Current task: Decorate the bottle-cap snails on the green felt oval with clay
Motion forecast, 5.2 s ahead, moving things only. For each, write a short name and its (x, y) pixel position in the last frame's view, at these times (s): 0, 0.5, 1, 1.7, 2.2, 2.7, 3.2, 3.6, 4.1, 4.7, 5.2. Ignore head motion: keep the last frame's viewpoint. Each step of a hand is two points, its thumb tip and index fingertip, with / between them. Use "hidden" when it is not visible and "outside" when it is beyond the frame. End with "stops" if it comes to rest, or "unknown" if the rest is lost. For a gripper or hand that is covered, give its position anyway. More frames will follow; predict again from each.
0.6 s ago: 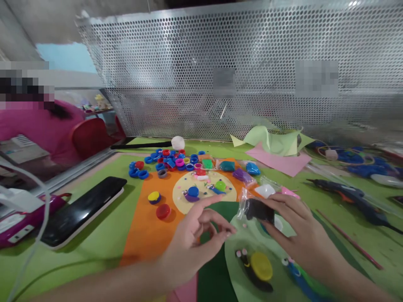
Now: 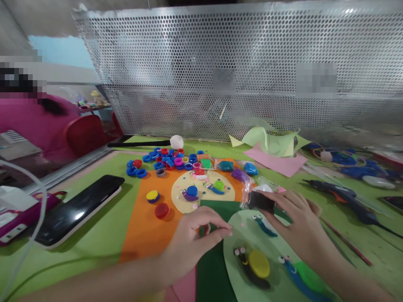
black clay in clear plastic bag: (259, 201) (258, 189) (245, 213) (242, 224) (243, 229) (241, 234) (249, 217) (252, 208) (254, 205) (239, 192) (239, 192)
left hand: (229, 229)/(232, 233) (231, 230)/(236, 234) (222, 216)/(225, 216) (221, 218)/(228, 219) (221, 221)/(230, 223) (221, 224)/(226, 232) (217, 219)/(228, 216) (220, 221)/(234, 212) (226, 232)/(239, 234) (233, 242)/(244, 244) (235, 245)/(239, 247)
right hand: (265, 207)/(261, 195) (264, 197)/(262, 187) (260, 213)/(253, 204) (257, 234)/(248, 220) (257, 239)/(248, 224) (257, 240)/(249, 227) (264, 225)/(257, 212) (264, 216)/(260, 202) (266, 215)/(261, 201) (268, 196)/(261, 184) (251, 239)/(245, 220)

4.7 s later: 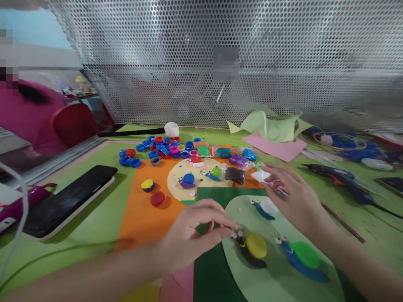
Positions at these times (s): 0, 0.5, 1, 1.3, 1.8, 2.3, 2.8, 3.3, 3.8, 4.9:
left hand: (230, 227)/(242, 229) (232, 230)/(236, 231) (234, 231)/(240, 234) (240, 242)/(250, 245) (256, 284)/(265, 254) (256, 271)/(265, 245) (243, 258)/(254, 234) (246, 248)/(254, 225) (238, 237)/(252, 223) (248, 250)/(257, 240)
right hand: (267, 180)/(260, 169) (249, 223)/(243, 205) (242, 239)/(238, 215) (239, 249)/(236, 220) (249, 237)/(235, 217) (248, 232)/(234, 214) (247, 226)/(241, 207) (248, 220)/(239, 201) (245, 219)/(240, 199) (242, 229)/(239, 210)

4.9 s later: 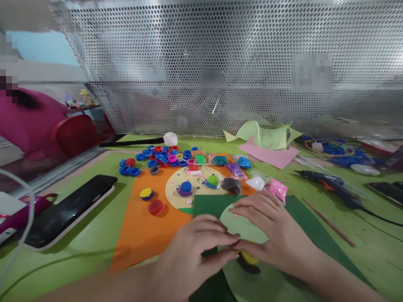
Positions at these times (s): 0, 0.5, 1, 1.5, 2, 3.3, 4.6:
left hand: (239, 253)/(247, 243) (236, 249)/(236, 249) (243, 256)/(240, 253) (241, 259)/(239, 255) (239, 266)/(243, 269) (234, 244)/(227, 221) (227, 232)/(230, 220)
right hand: (235, 234)/(232, 215) (241, 239)/(226, 221) (241, 246)/(234, 245) (242, 247)/(235, 248) (245, 233)/(238, 235) (240, 228)/(236, 229) (236, 230)/(234, 233)

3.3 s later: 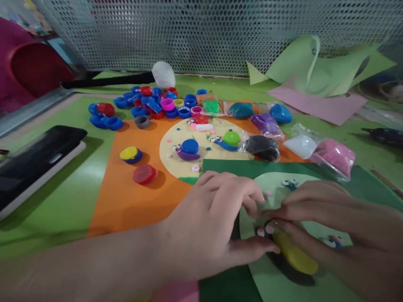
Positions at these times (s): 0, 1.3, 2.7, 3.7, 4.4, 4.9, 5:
left hand: (273, 246)/(265, 212) (259, 224)/(272, 212) (258, 225)/(275, 213) (242, 243)/(276, 208) (244, 246)/(283, 207) (247, 255)/(280, 209) (249, 255)/(281, 208)
right hand: (282, 219)/(277, 221) (282, 227)/(276, 229) (283, 223)/(279, 224) (278, 219)/(270, 215) (279, 217)/(270, 215) (278, 222)/(270, 219) (277, 222)/(268, 215)

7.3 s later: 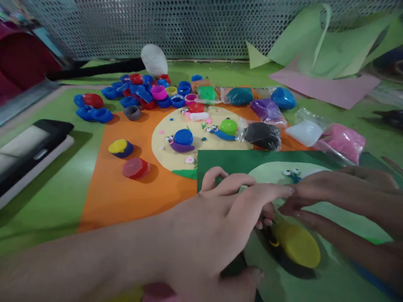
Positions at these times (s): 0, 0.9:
left hand: (264, 275)/(299, 194) (255, 267)/(288, 208)
right hand: (305, 215)/(287, 200) (299, 212)/(274, 190)

